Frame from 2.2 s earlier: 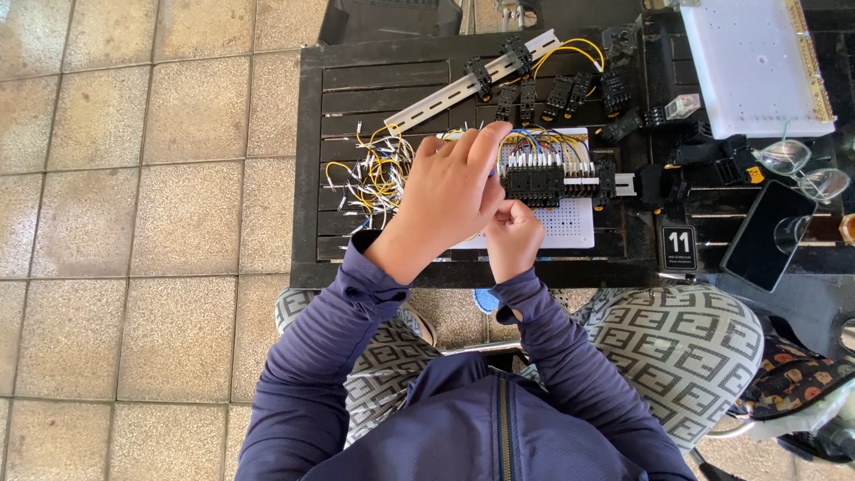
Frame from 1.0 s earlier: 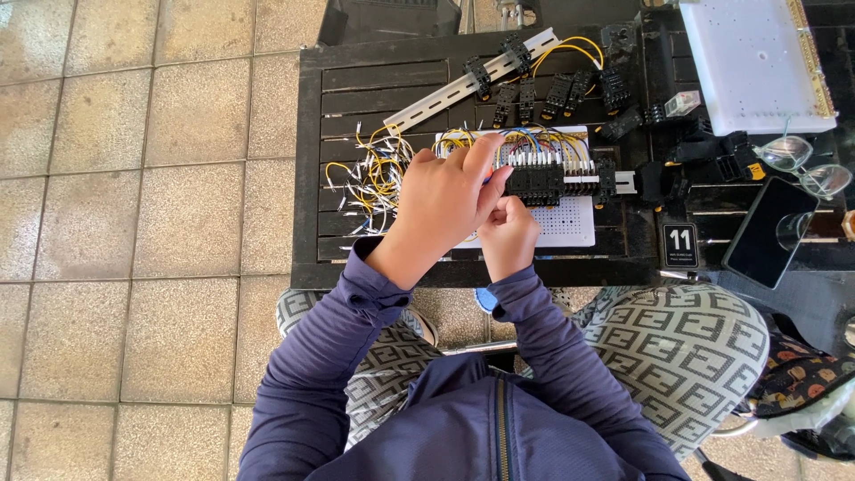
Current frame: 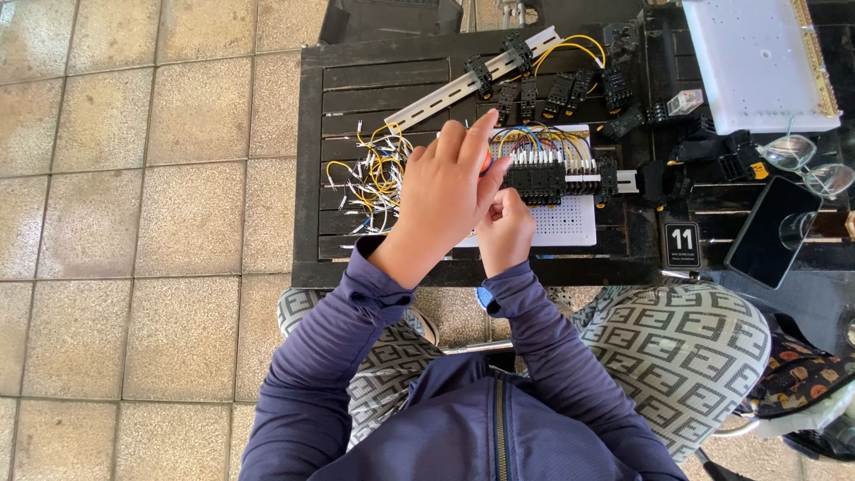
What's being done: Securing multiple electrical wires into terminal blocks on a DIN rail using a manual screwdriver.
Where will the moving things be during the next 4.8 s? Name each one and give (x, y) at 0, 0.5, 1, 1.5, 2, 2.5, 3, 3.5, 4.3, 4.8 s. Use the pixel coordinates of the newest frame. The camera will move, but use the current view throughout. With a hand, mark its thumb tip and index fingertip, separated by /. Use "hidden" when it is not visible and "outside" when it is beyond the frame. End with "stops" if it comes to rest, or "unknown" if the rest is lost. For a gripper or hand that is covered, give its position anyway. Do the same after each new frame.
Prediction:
blue and orange screwdriver: (486, 170) (475, 163) (487, 167) (492, 181) (498, 177) (505, 173) (510, 180) hidden hidden (284, 217)
left hand: (503, 158)/(490, 114) (504, 171)/(517, 145) (488, 169)/(501, 131) (507, 179)/(511, 149) (507, 178)/(527, 153) (499, 175)/(524, 138) (529, 185)/(534, 141) (519, 181)/(532, 160) (498, 170)/(521, 140) (255, 236)/(250, 218)
right hand: (487, 200)/(491, 211) (486, 193)/(495, 194) (486, 198)/(491, 187) (485, 196)/(492, 182) (486, 197)/(495, 179) (484, 194)/(495, 181) (479, 199)/(501, 177) (484, 202)/(501, 178) (482, 198)/(496, 176) (422, 229)/(424, 210)

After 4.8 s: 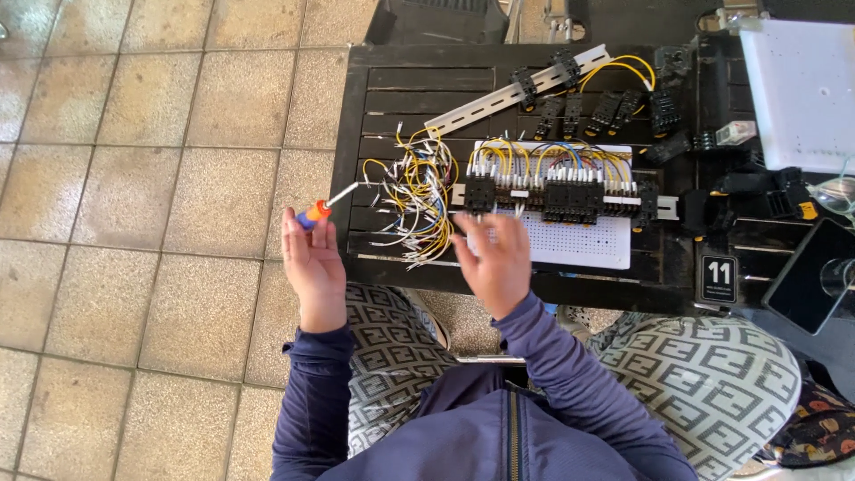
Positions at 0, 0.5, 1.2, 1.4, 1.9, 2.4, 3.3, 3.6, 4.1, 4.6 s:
blue and orange screwdriver: (319, 211) (338, 226) (343, 228) (344, 227) (347, 228) (348, 228) (350, 228) (350, 228) (349, 227) (381, 219)
left hand: (291, 227)/(287, 209) (308, 236)/(302, 219) (313, 236)/(305, 219) (315, 236)/(305, 219) (318, 236)/(306, 219) (319, 236)/(307, 219) (320, 236)/(308, 219) (320, 236)/(308, 219) (321, 235)/(308, 218) (354, 220)/(337, 203)
right hand: (454, 236)/(458, 219) (421, 226)/(433, 225) (495, 238)/(496, 236) (491, 248)/(497, 248) (507, 250)/(507, 254) (502, 252)/(500, 254) (499, 250)/(498, 254) (499, 249)/(496, 256) (497, 248)/(496, 253) (503, 244)/(500, 247)

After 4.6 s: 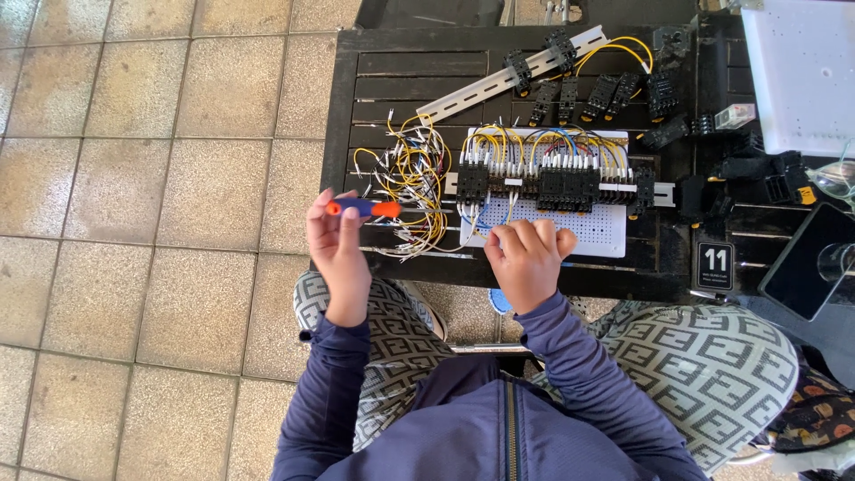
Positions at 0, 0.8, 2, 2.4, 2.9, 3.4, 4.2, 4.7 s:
blue and orange screwdriver: (374, 208) (457, 181) (473, 187) (478, 183) (491, 193) (515, 189) (487, 191) (494, 192)
left hand: (346, 209)/(328, 192) (457, 182)/(452, 151) (491, 192)/(499, 156) (487, 187)/(494, 148) (504, 196)/(514, 159) (529, 191)/(538, 154) (501, 193)/(505, 161) (507, 193)/(512, 162)
right hand: (499, 232)/(496, 235) (497, 230)/(499, 231) (498, 229)/(500, 229) (500, 231)/(503, 229) (522, 216)/(532, 205) (510, 211)/(511, 206) (507, 212)/(511, 209) (510, 203)/(512, 208)

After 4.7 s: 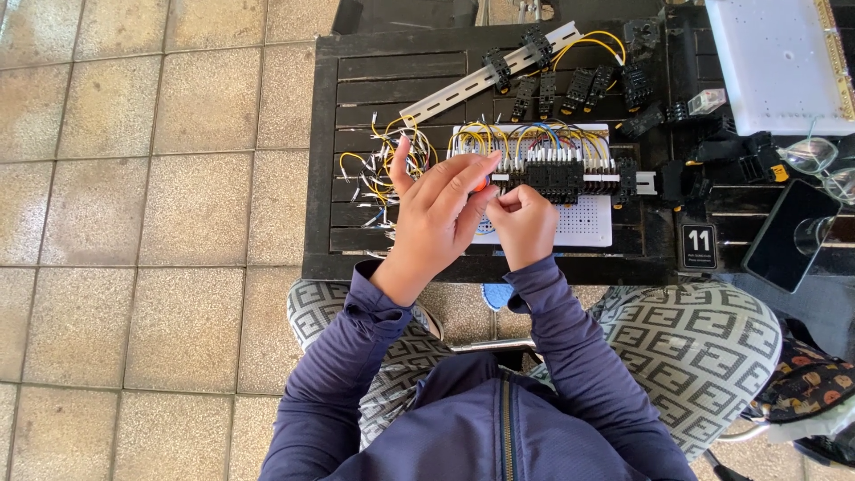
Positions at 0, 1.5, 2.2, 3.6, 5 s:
blue and orange screwdriver: (481, 184) (488, 186) (493, 177) hidden (442, 221)
left hand: (494, 186)/(496, 153) (504, 189)/(506, 156) (507, 178)/(511, 146) (516, 172)/(525, 145) (410, 231)/(409, 212)
right hand: (497, 198)/(499, 203) (498, 200)/(502, 201) (497, 195)/(500, 203) (494, 200)/(503, 200) (452, 244)/(455, 246)

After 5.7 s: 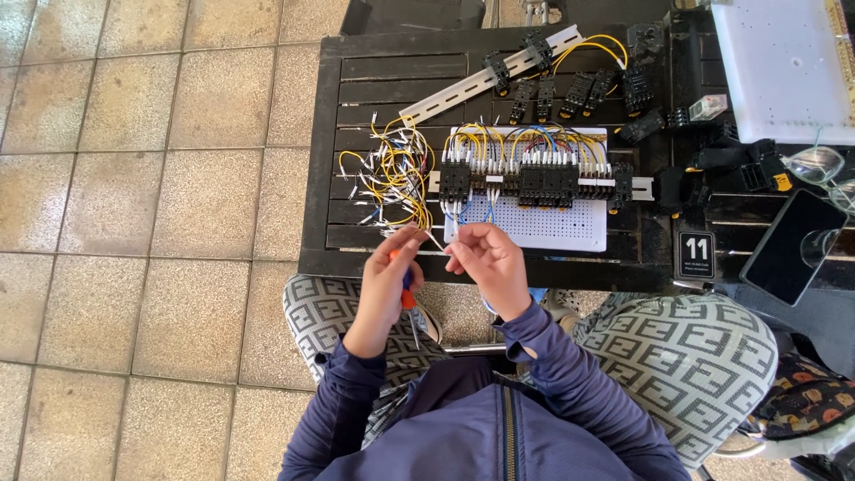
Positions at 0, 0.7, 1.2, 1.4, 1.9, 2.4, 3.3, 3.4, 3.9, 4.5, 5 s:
blue and orange screwdriver: (407, 295) (425, 235) (440, 220) (445, 213) (447, 212) (447, 207) (443, 207) (443, 205) (401, 185) (428, 167) (438, 163)
pale yellow wire with white ferrules: (437, 243) (474, 232) (454, 245) (457, 239) (463, 237) (460, 237) (461, 235) (461, 235) (463, 225) stops
left hand: (413, 242)/(414, 225) (451, 224)/(452, 214) (459, 216)/(449, 207) (464, 214)/(457, 211) (466, 210)/(455, 205) (468, 207)/(458, 204) (461, 205)/(452, 204) (462, 202)/(454, 201) (416, 185)/(415, 164) (446, 163)/(436, 150) (457, 161)/(450, 144)
right hand: (454, 247)/(458, 236) (498, 222)/(498, 217) (449, 256)/(453, 249) (454, 249)/(455, 243) (464, 246)/(465, 241) (458, 247)/(460, 241) (457, 248)/(459, 240) (457, 247)/(461, 240) (466, 244)/(467, 237) stops

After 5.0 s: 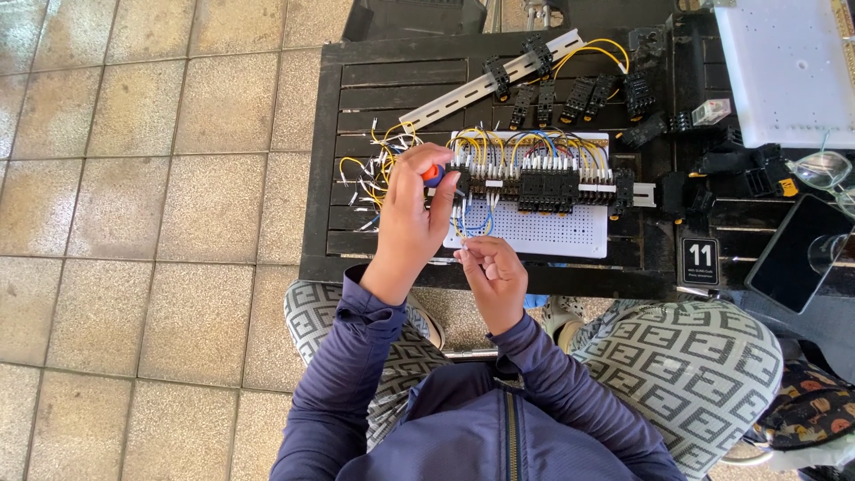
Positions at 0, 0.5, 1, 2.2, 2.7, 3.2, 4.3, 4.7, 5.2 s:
blue and orange screwdriver: (434, 175) (464, 173) hidden (472, 181) (471, 185) (489, 190) (500, 185) (501, 184) hidden
pale yellow wire with white ferrules: (462, 235) (463, 238) (468, 239) (496, 238) (494, 239) (501, 227) hidden hidden hidden
left hand: (454, 173)/(447, 156) (460, 171)/(474, 128) (472, 173)/(474, 144) (482, 178)/(494, 136) (488, 182)/(492, 146) (505, 188)/(514, 152) (516, 185)/(525, 150) (515, 182)/(525, 150) (518, 187)/(545, 155)
right hand: (465, 254)/(468, 246) (466, 254)/(470, 245) (474, 247)/(475, 241) (508, 217)/(498, 222) (505, 217)/(497, 223) (503, 212)/(497, 219) (511, 215)/(500, 223) stops

